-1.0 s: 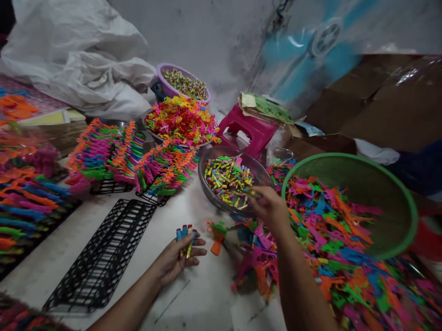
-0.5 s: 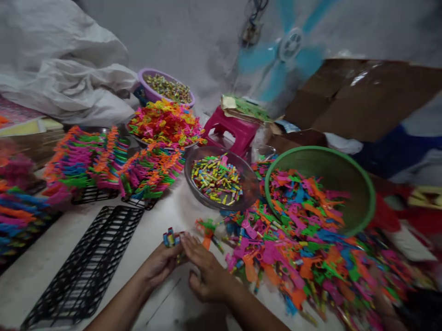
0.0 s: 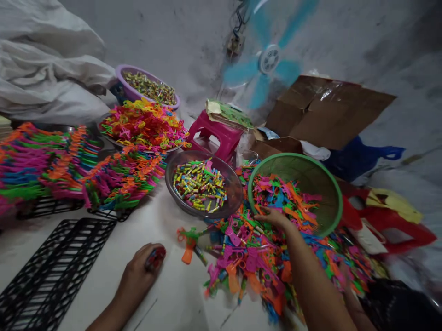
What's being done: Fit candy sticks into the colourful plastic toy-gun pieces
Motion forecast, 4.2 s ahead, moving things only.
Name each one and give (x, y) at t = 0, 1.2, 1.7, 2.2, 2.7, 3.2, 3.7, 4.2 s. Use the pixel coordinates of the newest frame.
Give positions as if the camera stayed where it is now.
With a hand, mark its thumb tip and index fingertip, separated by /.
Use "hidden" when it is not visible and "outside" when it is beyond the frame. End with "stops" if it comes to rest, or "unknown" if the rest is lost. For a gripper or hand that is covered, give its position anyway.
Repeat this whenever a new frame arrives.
bunch of candy sticks: (155, 258) (159, 259) (206, 285) (112, 330) (127, 324) (104, 308) (130, 316) outside
handful of colourful toy-gun pieces: hidden (307, 183) (228, 239) (140, 265) stops
pink toy-gun piece: hidden hidden hidden hidden (196, 272) (199, 289) outside (192, 316)
left hand: (161, 258)/(164, 250) (164, 258)/(168, 250) (204, 301)/(215, 292) (128, 329)/(131, 302) (151, 329)/(154, 302) (135, 305)/(132, 285) (155, 328)/(155, 308) outside/(163, 317)

